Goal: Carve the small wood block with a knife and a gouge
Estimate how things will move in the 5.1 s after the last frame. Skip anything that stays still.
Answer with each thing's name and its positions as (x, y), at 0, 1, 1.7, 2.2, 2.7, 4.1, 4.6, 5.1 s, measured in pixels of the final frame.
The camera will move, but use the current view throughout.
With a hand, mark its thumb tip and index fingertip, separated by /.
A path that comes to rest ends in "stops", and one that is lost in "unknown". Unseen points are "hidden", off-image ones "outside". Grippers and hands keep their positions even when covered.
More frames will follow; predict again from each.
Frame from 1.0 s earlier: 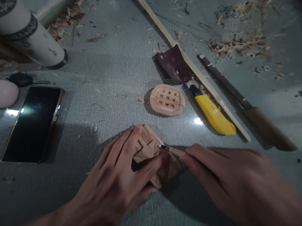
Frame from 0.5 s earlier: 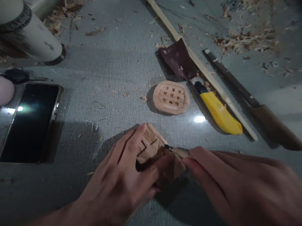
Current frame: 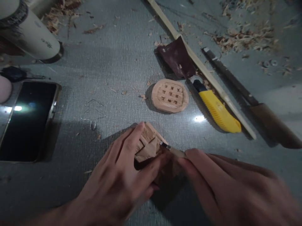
carving tool with light wooden handle: (179, 153) (178, 150) (177, 147) (199, 130) (226, 132) (219, 155) (217, 165) (209, 195)
left hand: (144, 169)/(164, 152) (147, 168)/(160, 152) (146, 167)/(162, 150) (147, 181)/(163, 162) (142, 174)/(167, 158) (146, 176)/(161, 161) (147, 176)/(162, 160) (146, 176)/(160, 161)
right hand: (187, 165)/(196, 184) (187, 159)/(196, 178) (179, 153)/(191, 165) (198, 137)/(199, 130) (190, 133)/(193, 133) (184, 144)/(180, 152) (184, 155)/(181, 162) (182, 169)/(184, 185)

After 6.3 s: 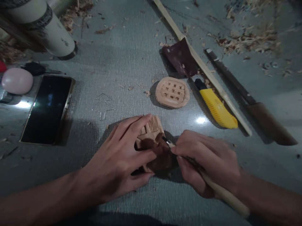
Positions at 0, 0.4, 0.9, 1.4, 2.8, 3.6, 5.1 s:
carving tool with light wooden handle: (204, 176) (189, 176) (187, 172) (186, 172) (214, 156) (210, 155) (213, 149)
left hand: (147, 164)/(157, 154) (146, 161)/(157, 151) (141, 159)/(155, 151) (144, 160)/(155, 151) (146, 162)/(158, 152) (144, 162)/(158, 151) (150, 168)/(156, 120)
right hand: (179, 154)/(175, 161) (170, 153)/(170, 164) (170, 151)/(171, 164) (168, 148)/(167, 160) (185, 143)/(182, 152) (183, 143)/(180, 151) (183, 138)/(180, 144)

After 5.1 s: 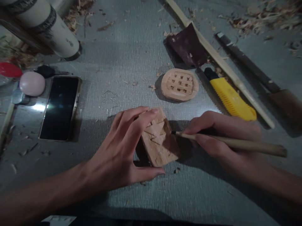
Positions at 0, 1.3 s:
left hand: (158, 163)/(163, 114) (58, 94)/(57, 117)

